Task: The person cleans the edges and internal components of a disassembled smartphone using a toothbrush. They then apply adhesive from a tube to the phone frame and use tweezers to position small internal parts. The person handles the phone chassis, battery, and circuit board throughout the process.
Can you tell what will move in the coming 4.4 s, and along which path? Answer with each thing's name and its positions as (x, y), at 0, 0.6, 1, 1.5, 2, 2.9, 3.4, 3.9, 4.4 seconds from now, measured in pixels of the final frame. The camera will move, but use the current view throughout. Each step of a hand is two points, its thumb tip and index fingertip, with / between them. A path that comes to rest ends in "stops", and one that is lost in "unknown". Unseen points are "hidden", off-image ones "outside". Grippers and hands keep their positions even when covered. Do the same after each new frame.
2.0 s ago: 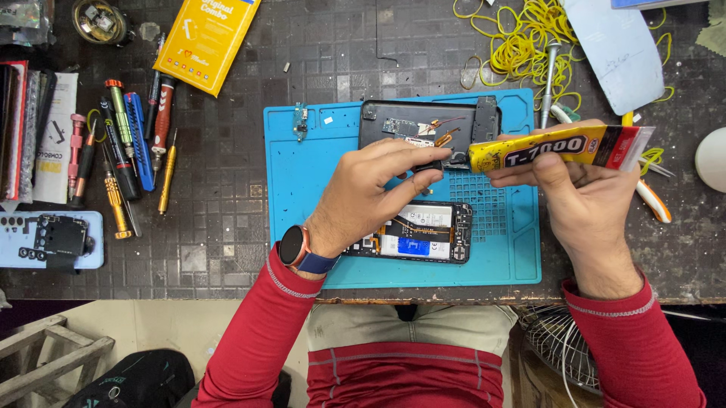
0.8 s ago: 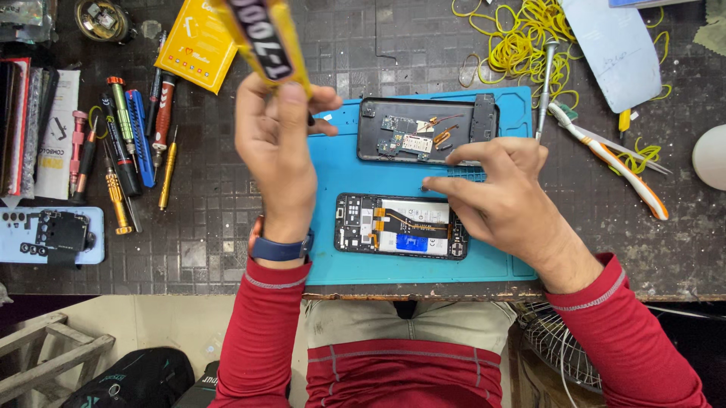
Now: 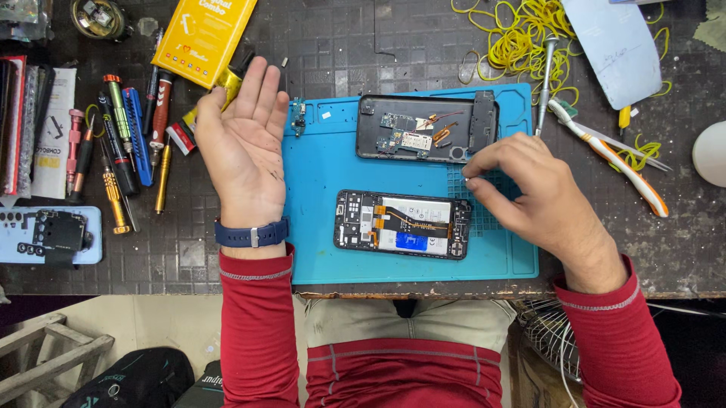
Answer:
yellow T-7000 glue tube: (204, 111) (221, 118) stops
left hand: (213, 91)/(242, 67) (231, 84)/(263, 72) (236, 86)/(256, 80) (236, 86)/(254, 83) (238, 86)/(255, 82) (235, 86)/(252, 84) (245, 86)/(263, 83) (427, 212)/(438, 196) (429, 233)/(449, 217)
right hand: (471, 185)/(475, 172) (475, 192)/(469, 181) (471, 209)/(462, 194) (466, 212)/(460, 201) (466, 211)/(460, 201) (476, 212)/(467, 201) (477, 222)/(468, 211) (592, 135)/(581, 122) (612, 134)/(607, 133)

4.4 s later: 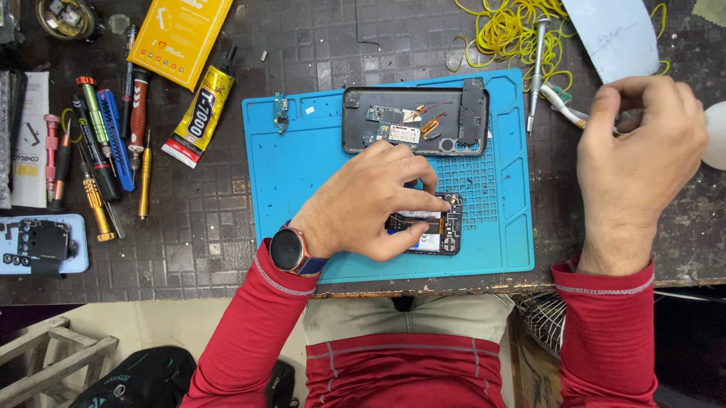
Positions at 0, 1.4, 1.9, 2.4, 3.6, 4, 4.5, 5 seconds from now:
white and orange toothbrush: (573, 116) (647, 127) (562, 99) stops
metal tweezers: hidden hidden (651, 90) (669, 97) (511, 154) stops
left hand: (419, 230)/(440, 212) (422, 227)/(446, 205) (421, 228)/(446, 203) (422, 228)/(446, 203) (422, 231)/(443, 206) (420, 230)/(441, 205) (434, 227)/(432, 202) (433, 225)/(431, 203)
right hand: (612, 114)/(606, 113) (691, 106)/(669, 113) (665, 122)/(654, 112) (713, 124)/(696, 90) (491, 173)/(510, 141) (490, 176)/(510, 146) stops

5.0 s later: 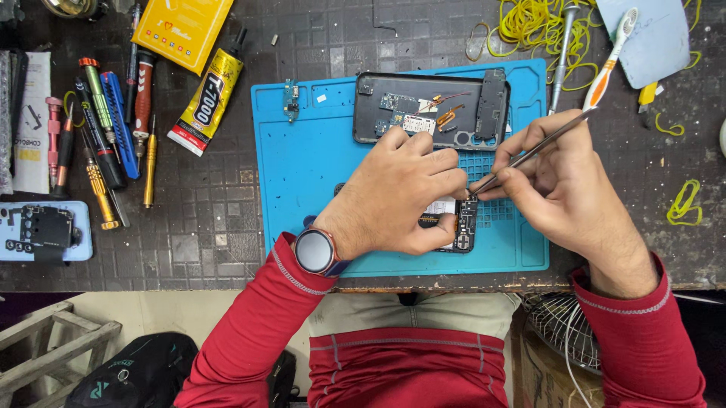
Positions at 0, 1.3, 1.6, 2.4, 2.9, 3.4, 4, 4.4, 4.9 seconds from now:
metal tweezers: (533, 150) (537, 147) (536, 151) (644, 123) (716, 65) (660, 78) (628, 82) (622, 84) (619, 81)
left hand: (448, 219)/(447, 196) (449, 221)/(454, 196) (450, 221)/(457, 198) (450, 219)/(455, 196) (427, 188)/(429, 175) (384, 112)/(384, 109) (384, 102)/(381, 98) (407, 131)/(396, 82) (415, 136)/(402, 100)
right hand: (505, 171)/(533, 142) (512, 168)/(536, 132) (509, 171)/(534, 141) (630, 110)/(646, 111) (676, 100)/(698, 68) (643, 110)/(664, 84) (621, 111)/(660, 90) (627, 105)/(655, 92) (629, 101)/(656, 88)

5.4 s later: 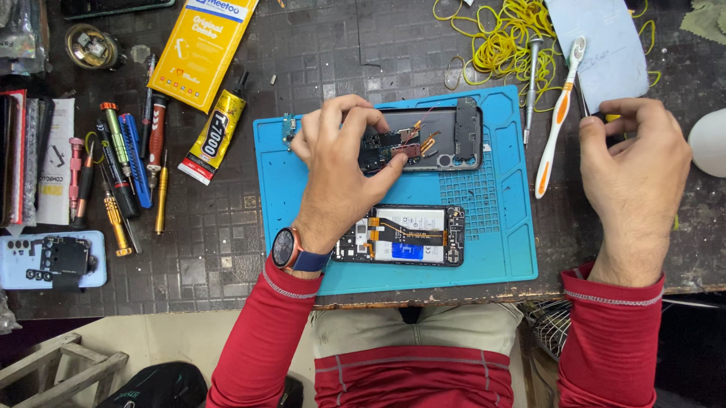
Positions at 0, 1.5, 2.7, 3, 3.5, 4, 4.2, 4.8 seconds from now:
metal tweezers: (583, 105) (573, 110) (580, 128) stops
left hand: (401, 161)/(383, 133) (393, 157)/(416, 128) (400, 152)/(411, 122) (385, 135)/(386, 120) (366, 124)/(352, 96) (319, 128)/(320, 115) (327, 137)/(329, 125) (331, 147)/(335, 146)
right hand: (593, 121)/(611, 116) (590, 138)/(594, 131) (625, 138)/(626, 132) (645, 135)/(646, 123) (650, 133)/(647, 123) (628, 133)/(626, 128) (621, 131)/(618, 128) (442, 273)/(435, 217)

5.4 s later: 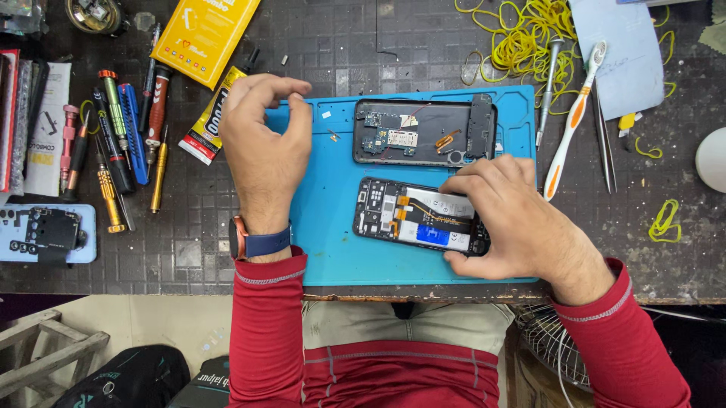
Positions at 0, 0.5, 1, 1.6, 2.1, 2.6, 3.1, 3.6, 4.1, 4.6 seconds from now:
small blue charging board: (298, 110) (298, 110) (298, 110) (298, 110) (298, 110) (298, 110) (298, 110) (298, 110) (298, 110) (279, 111)
left hand: (293, 96)/(299, 88) (271, 99)/(209, 80) (285, 98)/(225, 66) (371, 122)/(370, 112) (386, 144)/(381, 123) (384, 143)/(381, 123) (383, 142)/(376, 135) (369, 124)/(363, 118) (128, 105)/(132, 93) (294, 100)/(283, 91)
right hand: (451, 258)/(447, 189) (450, 264)/(448, 184) (600, 194)/(529, 151) (486, 184)/(496, 170) (506, 164)/(513, 140) (495, 169)/(500, 124) (495, 169)/(498, 135) (498, 164)/(503, 135) (591, 144)/(588, 139) (636, 145)/(637, 139)

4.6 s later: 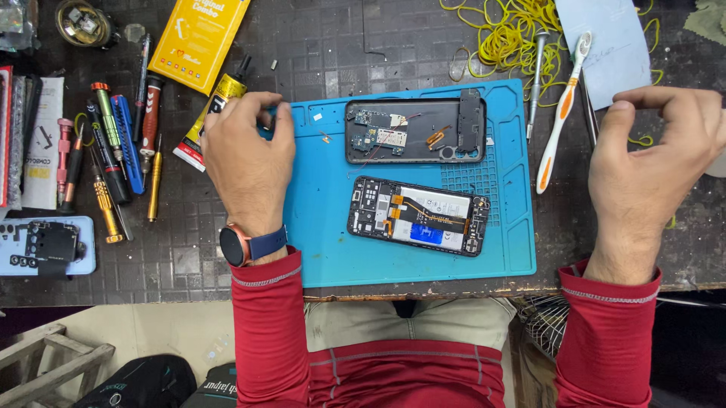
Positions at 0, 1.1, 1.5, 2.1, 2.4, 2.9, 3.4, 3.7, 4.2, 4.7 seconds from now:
phone chassis with battery: (417, 215) (417, 215) (417, 215) (435, 216) (437, 214) (438, 213) (438, 215) stops
small blue charging board: (272, 119) (464, 214) (487, 185) (552, 127) (536, 133) (492, 216) (484, 219) (482, 219) (479, 219) (476, 217)
left hand: (287, 107)/(276, 99) (456, 226)/(461, 210) (445, 219)/(455, 181) (436, 262)/(458, 198) (435, 257)/(455, 194) (438, 256)/(458, 194) (438, 257)/(459, 194) (438, 258)/(458, 195) (439, 258)/(458, 195) (435, 256)/(453, 188)
right hand: (626, 135)/(627, 129) (468, 231)/(475, 196) (497, 191)/(481, 167) (545, 137)/(571, 97) (522, 161)/(551, 102) (488, 250)/(496, 194) (482, 252)/(498, 207) (485, 245)/(496, 205) (486, 229)/(488, 216) (501, 221)/(508, 203)

